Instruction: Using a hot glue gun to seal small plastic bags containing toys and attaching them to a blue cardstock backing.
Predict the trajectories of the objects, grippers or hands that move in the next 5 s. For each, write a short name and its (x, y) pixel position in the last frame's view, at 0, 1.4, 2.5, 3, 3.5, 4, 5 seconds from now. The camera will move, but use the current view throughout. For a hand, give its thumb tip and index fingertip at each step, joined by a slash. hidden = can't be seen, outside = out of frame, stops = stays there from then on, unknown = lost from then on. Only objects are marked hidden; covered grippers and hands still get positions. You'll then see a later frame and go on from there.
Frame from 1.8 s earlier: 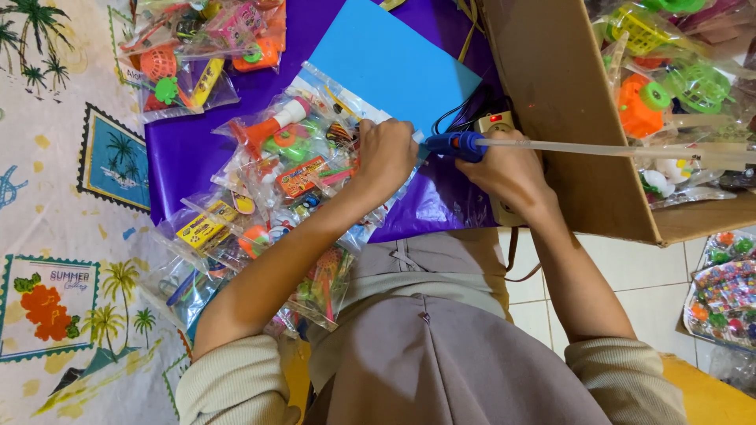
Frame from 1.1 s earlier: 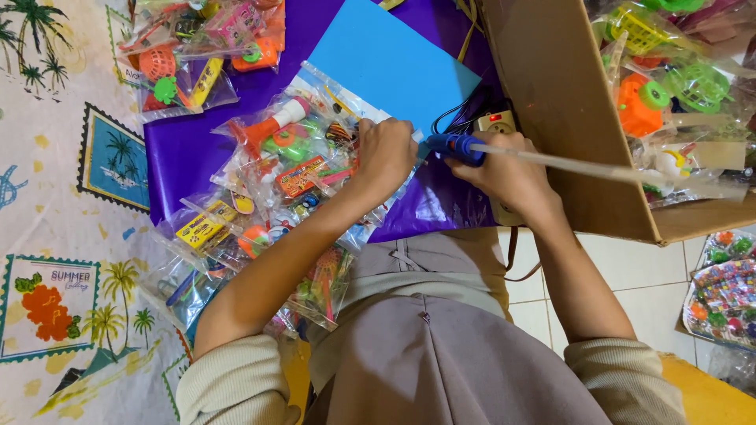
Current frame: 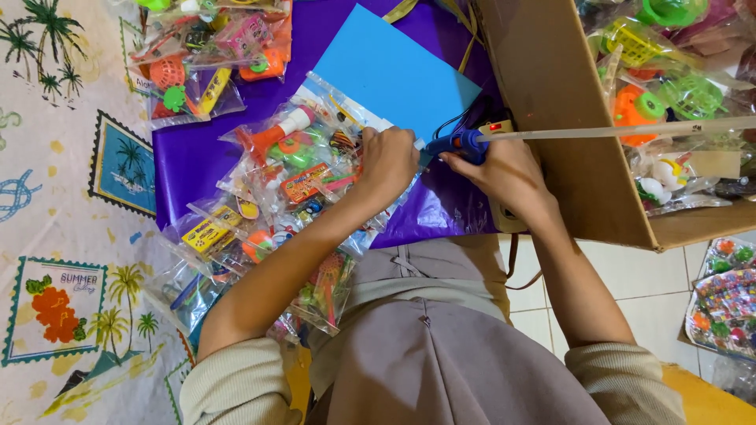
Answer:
blue hot glue gun: (461, 144) (466, 147) (472, 147) (480, 127) (484, 130) (484, 131) (457, 134)
clear bag with pink toy racket: (353, 185) (354, 186) (355, 183) (365, 185) (369, 188) stops
left hand: (409, 148)/(409, 147) (408, 147)/(409, 147) (414, 153)/(411, 153) (416, 164)/(419, 158) (420, 167)/(422, 150) (428, 180)/(425, 160) (431, 181)/(429, 158)
right hand: (440, 158)/(469, 162) (449, 162)/(473, 159) (448, 164)/(479, 170) (469, 139)/(483, 153) (471, 137)/(487, 156) (478, 150)/(482, 154) (456, 162)/(459, 144)

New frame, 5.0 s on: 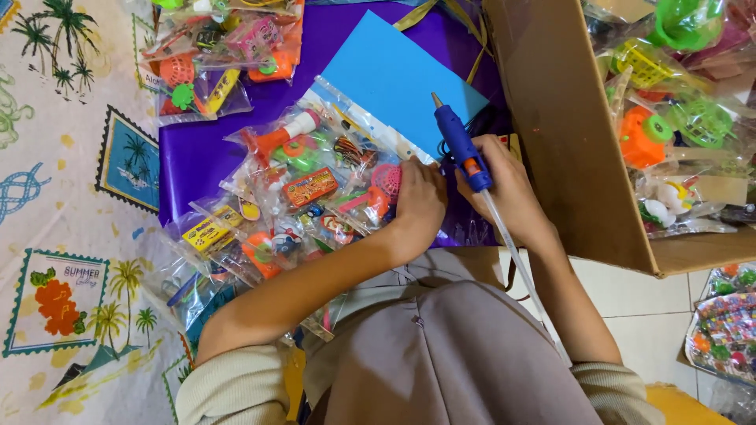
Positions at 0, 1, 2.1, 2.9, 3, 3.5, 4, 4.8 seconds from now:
blue hot glue gun: (462, 146) (440, 163) (441, 176) stops
left hand: (435, 189)/(433, 166) (412, 303)/(418, 266) (364, 286)/(377, 261) (364, 267)/(378, 246) stops
right hand: (460, 174)/(464, 156) (474, 175)/(462, 158) (389, 115)/(376, 95) (376, 116)/(380, 91) (377, 118)/(377, 87) (378, 117)/(381, 91) (378, 116)/(383, 92) (376, 115)/(386, 101)

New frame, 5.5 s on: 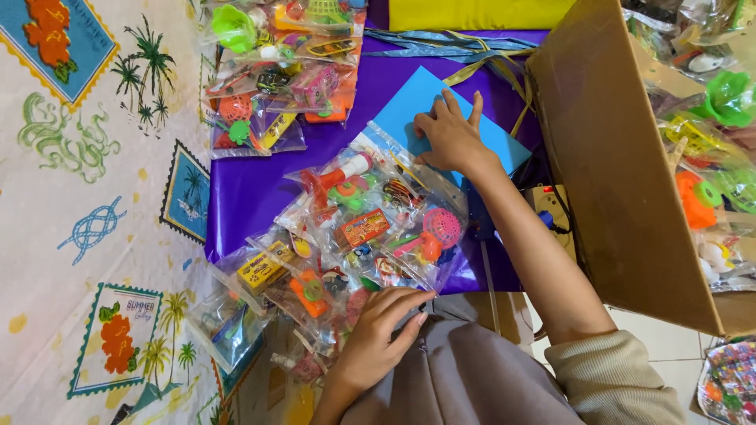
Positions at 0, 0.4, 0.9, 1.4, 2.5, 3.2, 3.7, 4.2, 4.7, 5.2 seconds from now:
left hand: (423, 317)/(433, 294) (427, 317)/(438, 294) (426, 318)/(436, 295) (424, 320)/(433, 296) (428, 321)/(438, 298) (427, 320)/(438, 298) (429, 328)/(439, 304) (437, 328)/(449, 305) (448, 312)/(444, 271) (451, 311)/(462, 308)
right hand: (418, 159)/(424, 139) (418, 163)/(434, 151) (428, 131)/(436, 147) (432, 127)/(432, 146) (428, 127)/(439, 144) (446, 132)/(450, 148) (439, 157)/(452, 176) (455, 203)/(461, 204) (459, 295)/(467, 297) (466, 284)/(467, 287)

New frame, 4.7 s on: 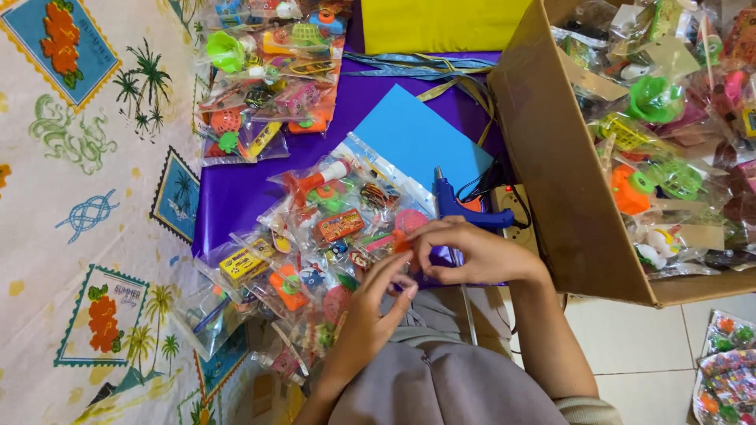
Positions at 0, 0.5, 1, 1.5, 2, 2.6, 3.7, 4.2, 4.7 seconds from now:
clear bag with pink toy racket: (402, 233) (402, 233) (402, 233) (402, 233) (402, 233) (402, 233) (402, 233) (416, 194) (425, 213)
left hand: (413, 289)/(411, 254) (416, 288)/(427, 287) (359, 276)/(372, 276) (394, 297)/(386, 278) (416, 288)/(416, 281) (432, 271)/(426, 273) (302, 263)/(225, 259) (298, 272)/(252, 246) (358, 260)/(360, 248)
right hand: (422, 272)/(428, 273) (432, 266)/(432, 268) (470, 231)/(463, 229) (430, 268)/(417, 252) (440, 286)/(419, 264) (491, 257)/(504, 239) (464, 231)/(458, 191) (441, 222)/(424, 190) (438, 231)/(422, 197)

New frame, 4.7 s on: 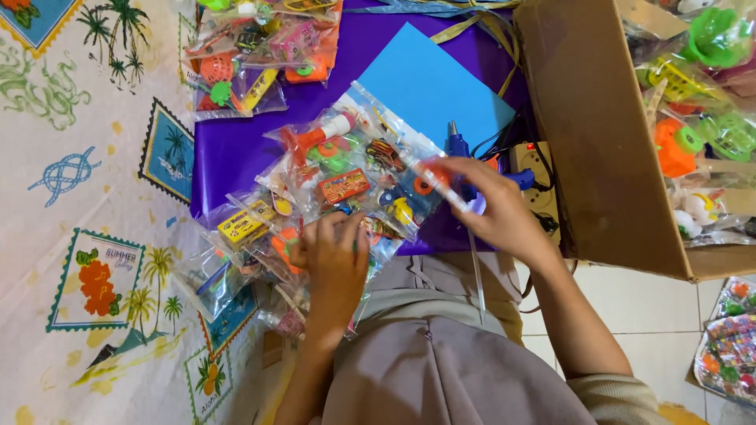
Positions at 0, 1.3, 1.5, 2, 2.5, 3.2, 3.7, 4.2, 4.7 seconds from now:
clear bag with pink toy racket: (435, 179) (418, 194) stops
bag with orange and green toy: (678, 146) (678, 146) (678, 146) (678, 146) (720, 81) (716, 131) (714, 166) stops
bag with green toy funnel: (715, 38) (715, 38) (715, 38) (715, 38) (726, 12) (703, 40) outside (745, 50) (745, 50)
bag with yellow toy basket: (676, 78) (676, 78) (676, 78) (704, 47) (701, 47) hidden hidden (739, 113) (739, 113)
bag with green toy basket: (730, 135) (730, 135) (730, 135) outside outside outside outside stops
left hand: (361, 229)/(363, 216) (485, 200)/(486, 191) (552, 189)/(581, 160) (611, 199)/(645, 157) (610, 196)/(624, 160) (617, 195)/(621, 161) (605, 197)/(625, 164) (612, 200)/(626, 163) (613, 200)/(630, 161)
right hand: (448, 200)/(432, 162) (565, 241)/(559, 184) (688, 191)/(690, 130) outside/(751, 54) (724, 124)/(690, 119) (626, 99)/(624, 74) (656, 52)/(660, 64) (568, 61)/(566, 48) (579, 58)/(587, 37)

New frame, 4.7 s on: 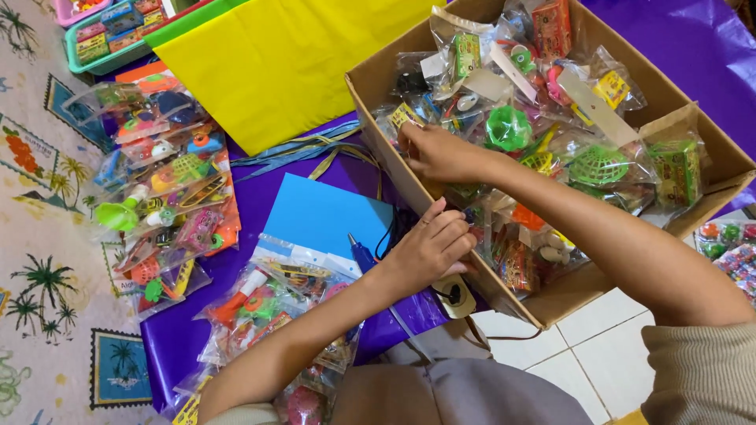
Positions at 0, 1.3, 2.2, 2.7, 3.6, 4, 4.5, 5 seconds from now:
blue hot glue gun: (366, 260) (366, 260) (377, 276) (379, 265) (366, 234) (362, 210) (332, 247) (338, 248)
blue cardstock with attached toy bags: (293, 319) (293, 319) (293, 319) (293, 319) (296, 319) (290, 322) (291, 332) (273, 350)
clear bag with pink, blue and green toy: hidden (392, 259) (267, 415) outside outside outside outside outside
left hand: (479, 268)/(472, 237) (350, 298)/(359, 281) outside/(225, 405) outside/(325, 413) outside outside outside outside
right hand: (407, 167)/(405, 152) (420, 246)/(374, 236) (397, 284)/(378, 268) (407, 269)/(387, 260) (355, 266)/(347, 256) (351, 244)/(343, 222) (335, 275)/(328, 258) (339, 277)/(324, 253)

